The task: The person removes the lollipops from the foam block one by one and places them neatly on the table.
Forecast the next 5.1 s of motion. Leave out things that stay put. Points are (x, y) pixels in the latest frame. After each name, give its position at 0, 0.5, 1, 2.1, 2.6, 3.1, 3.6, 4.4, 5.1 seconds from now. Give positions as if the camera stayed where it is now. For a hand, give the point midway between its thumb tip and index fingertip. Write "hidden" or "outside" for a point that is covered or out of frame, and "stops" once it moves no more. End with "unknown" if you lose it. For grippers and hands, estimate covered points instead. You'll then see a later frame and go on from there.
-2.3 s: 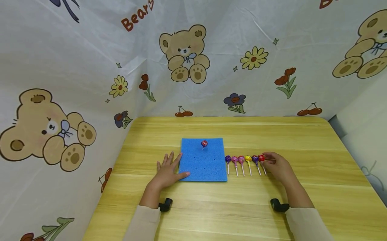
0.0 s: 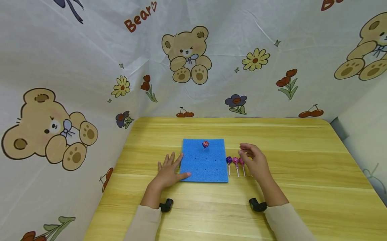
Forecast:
purple and pink wrapped lollipop: (206, 145) (206, 145) (206, 145) (205, 145) (206, 144) (206, 143) (211, 143) (231, 142) (255, 145)
right hand: (243, 148) (226, 148) (213, 147) (206, 145) (206, 143) (207, 142) (212, 142) (232, 141) (256, 143)

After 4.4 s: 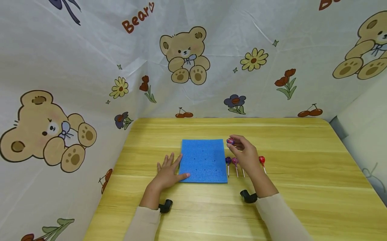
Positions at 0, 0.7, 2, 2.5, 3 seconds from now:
purple and pink wrapped lollipop: (230, 143) (254, 145) (272, 154) (270, 159) (269, 159)
right hand: (231, 141) (255, 143) (275, 152) (273, 158) (271, 158)

